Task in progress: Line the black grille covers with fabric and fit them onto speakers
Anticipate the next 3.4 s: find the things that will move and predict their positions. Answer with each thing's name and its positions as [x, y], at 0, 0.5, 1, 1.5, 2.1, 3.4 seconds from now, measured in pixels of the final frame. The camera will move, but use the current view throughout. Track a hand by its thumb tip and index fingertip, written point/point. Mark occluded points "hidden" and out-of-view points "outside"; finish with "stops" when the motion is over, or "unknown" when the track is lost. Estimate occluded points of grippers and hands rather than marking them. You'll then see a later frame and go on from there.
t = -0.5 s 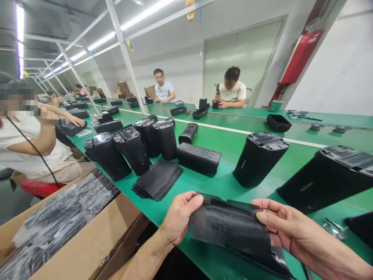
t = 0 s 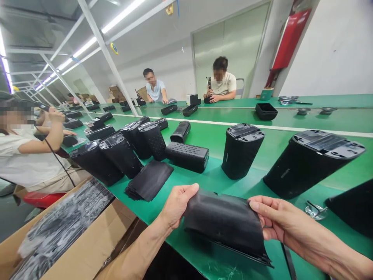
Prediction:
black perforated grille cover: [233, 249] [233, 249] [228, 232] [237, 220] [244, 234] [248, 261]
black fabric sheet: [226, 220] [230, 218] [228, 226] [235, 222] [243, 233] [248, 256]
left hand: [200, 184]/[198, 202] [199, 213]/[208, 214] [198, 199]/[200, 193] [206, 191]/[202, 189] [215, 201]/[209, 200] [202, 220]/[204, 208]
right hand: [249, 201]/[251, 213] [270, 226]/[264, 222] [254, 211]/[259, 209] [261, 197]/[263, 200] [272, 220]/[269, 209] [287, 257]/[285, 245]

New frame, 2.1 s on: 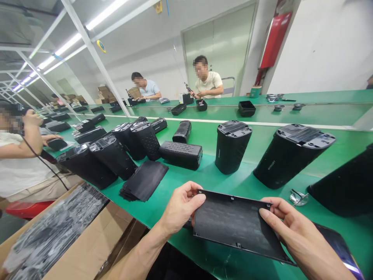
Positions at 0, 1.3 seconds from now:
black perforated grille cover: [236, 224] [240, 248]
black fabric sheet: [236, 223] [241, 245]
left hand: [208, 195]/[203, 194] [196, 214]/[197, 202]
right hand: [260, 208]/[258, 199] [274, 240]/[272, 230]

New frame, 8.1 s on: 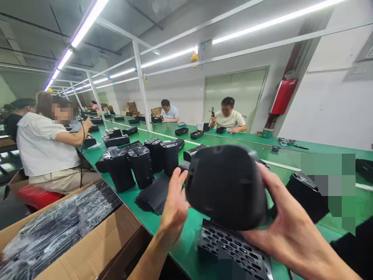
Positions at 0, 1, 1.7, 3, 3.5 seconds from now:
black speaker body: [226, 187] [252, 222] [248, 227] [249, 243] [267, 256]
left hand: [194, 213]/[186, 170] [206, 227]/[196, 180] [204, 238]/[192, 182] [210, 256]/[194, 191] [227, 263]/[208, 191]
right hand: [236, 207]/[239, 163] [280, 235]/[280, 199] [275, 243]/[276, 205] [269, 269]/[275, 216] outside/[303, 232]

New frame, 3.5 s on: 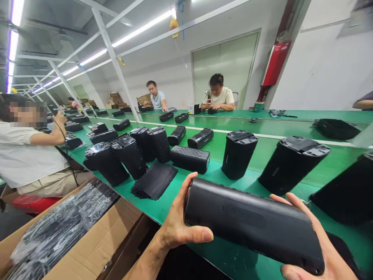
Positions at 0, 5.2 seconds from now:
black speaker body: [252, 223] outside
left hand: [213, 237]/[195, 172] outside/[39, 274]

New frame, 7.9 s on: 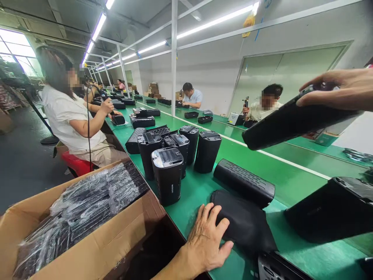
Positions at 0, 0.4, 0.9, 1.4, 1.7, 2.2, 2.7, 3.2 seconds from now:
black perforated grille cover: [283, 270] [283, 270] [283, 270] outside outside outside stops
stack of black fabric sheets: [242, 222] [243, 222] [241, 217] [243, 215] [246, 216] [248, 216] [243, 214] [248, 216]
black fabric sheet: hidden hidden hidden hidden hidden hidden [253, 220] [302, 240]
black speaker body: hidden [206, 163] [213, 148] stops
left hand: [232, 245]/[229, 223] [231, 244]/[228, 222] [226, 235]/[228, 218] [231, 222]/[237, 206] [237, 221]/[238, 206] [239, 212]/[239, 213] [228, 203]/[230, 199] [266, 224]/[275, 198]

